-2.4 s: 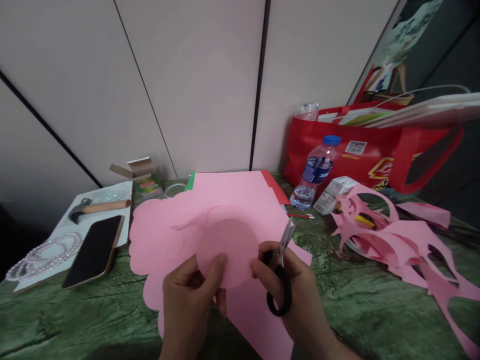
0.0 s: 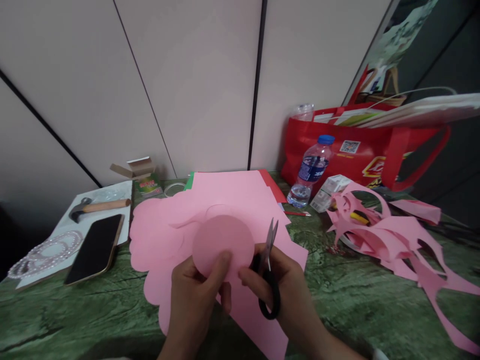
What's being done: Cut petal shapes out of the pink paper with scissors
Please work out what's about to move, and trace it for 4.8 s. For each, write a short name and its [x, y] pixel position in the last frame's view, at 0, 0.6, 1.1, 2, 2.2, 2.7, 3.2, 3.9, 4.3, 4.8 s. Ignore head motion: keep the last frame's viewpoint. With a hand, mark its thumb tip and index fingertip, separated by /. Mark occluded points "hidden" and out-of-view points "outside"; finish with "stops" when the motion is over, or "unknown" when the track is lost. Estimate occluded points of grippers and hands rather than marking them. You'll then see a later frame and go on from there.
black-handled scissors: [268, 268] [251, 280] [251, 280] [251, 280] [251, 281] [251, 281] [251, 280] [277, 260] [269, 266] [265, 260]
round pink paper petal: [223, 248] [212, 245] [214, 248] [213, 249] [214, 250] [215, 249] [215, 249] [225, 252] [224, 251] [217, 240]
left hand: [229, 251]/[227, 279] [224, 249]/[224, 290] [225, 251]/[226, 285] [224, 251]/[224, 292] [226, 252]/[226, 293] [226, 253]/[227, 294] [228, 252]/[225, 295] [231, 252]/[228, 286] [230, 251]/[228, 278] [215, 244]/[213, 264]
right hand: [235, 272]/[248, 268] [225, 301]/[234, 280] [229, 296]/[231, 285] [228, 297]/[232, 285] [227, 298]/[231, 287] [230, 296]/[232, 287] [230, 294]/[235, 289] [252, 250]/[257, 247] [242, 262]/[249, 253] [243, 256]/[246, 253]

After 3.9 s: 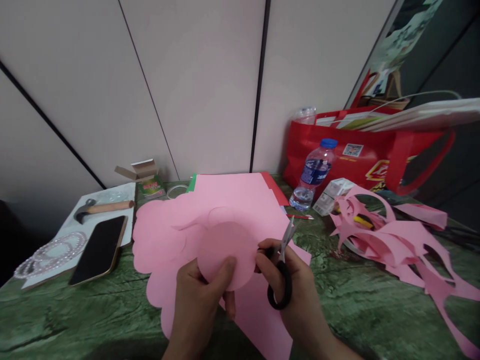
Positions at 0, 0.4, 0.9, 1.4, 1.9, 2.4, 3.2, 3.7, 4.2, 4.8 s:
black-handled scissors: [281, 264] [273, 269] [268, 263] [286, 240] [288, 243] [292, 227] [289, 223] [274, 220] [281, 220] [290, 219]
round pink paper petal: [228, 255] [228, 253] [220, 243] [155, 238] stops
large pink paper sheet: [251, 281] [251, 281] [251, 281] [251, 281] [251, 274] [257, 293] [234, 254] [229, 260] [233, 269] [235, 256]
left hand: [235, 255]/[232, 289] [233, 254]/[231, 281] [219, 246]/[216, 266] [185, 238]/[187, 234] [228, 267]/[228, 247] [233, 249]/[226, 234] [203, 238]/[201, 234] [201, 245]/[191, 248] [202, 246]/[193, 251] [212, 235]/[209, 234]
right hand: [255, 253]/[260, 251] [246, 265]/[253, 256] [247, 259]/[249, 256] [289, 246]/[279, 237] [290, 250]/[287, 242] [299, 236]/[286, 221] [277, 223]/[280, 214] [272, 227]/[276, 218] [277, 223]/[280, 217] [291, 229]/[285, 217]

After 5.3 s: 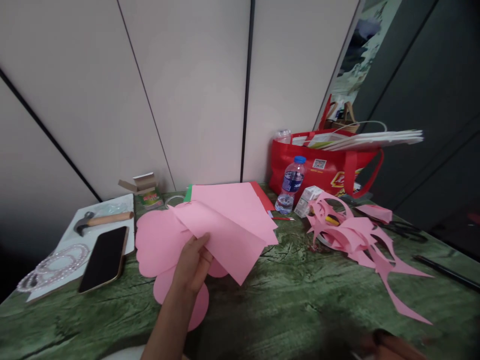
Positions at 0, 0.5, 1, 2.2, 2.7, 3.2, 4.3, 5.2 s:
black-handled scissors: [288, 233] [308, 253] [270, 239] [246, 258] [246, 255] [244, 252] [251, 250] [253, 248]
large pink paper sheet: [220, 235] [204, 226] [210, 229] [205, 220] [206, 225] [205, 226] stops
left hand: [209, 234]/[209, 227] [195, 230]/[196, 217] [199, 230]/[198, 223] [219, 230]/[219, 238] [229, 233]/[228, 239] [228, 234]/[225, 240] [231, 240]/[227, 244] [230, 239]/[225, 237]

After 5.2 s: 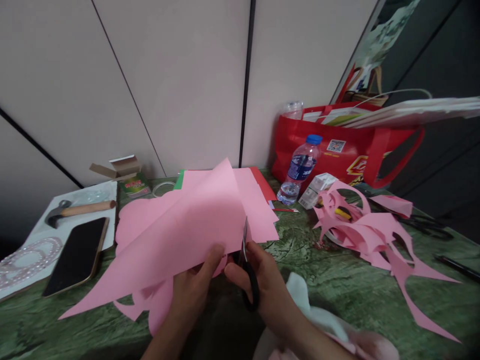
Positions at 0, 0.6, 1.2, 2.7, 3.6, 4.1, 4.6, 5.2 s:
left hand: [218, 243]/[212, 238] [222, 247]/[217, 243] [222, 248]/[218, 245] [223, 248]/[217, 240] [223, 247]/[222, 248] [220, 248]/[218, 247] [215, 246]/[213, 245] [213, 244]/[208, 241]
right hand: [221, 272]/[233, 259] [221, 275]/[238, 255] [221, 271]/[238, 258] [230, 260]/[241, 234] [233, 253]/[238, 239] [221, 264]/[237, 243] [220, 264]/[237, 244] [223, 261]/[235, 246]

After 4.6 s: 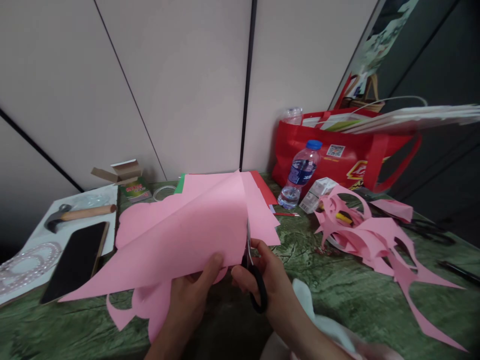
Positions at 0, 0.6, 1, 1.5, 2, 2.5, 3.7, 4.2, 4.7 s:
left hand: [218, 251]/[215, 251] [216, 249]/[211, 246] [219, 250]/[210, 242] [217, 251]/[216, 245] [216, 250]/[212, 244] [214, 249]/[205, 237] [215, 249]/[205, 230] [214, 247]/[207, 235] [213, 247]/[206, 236]
right hand: [223, 270]/[240, 250] [226, 267]/[237, 251] [222, 282]/[236, 249] [223, 281]/[237, 247] [222, 276]/[238, 249] [224, 271]/[239, 249] [223, 275]/[239, 244] [225, 270]/[241, 245] [229, 267]/[241, 244]

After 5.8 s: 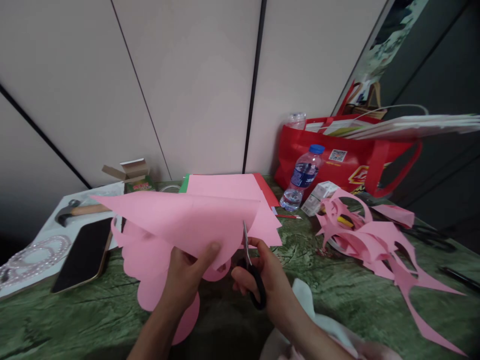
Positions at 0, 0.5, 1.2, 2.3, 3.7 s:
large pink paper sheet: [195, 223] [199, 224] [199, 223] [203, 222] [217, 226]
right hand: [229, 268]/[239, 245] [229, 270]/[242, 241] [229, 267]/[241, 242] [229, 268]/[239, 244] [226, 276]/[235, 260]

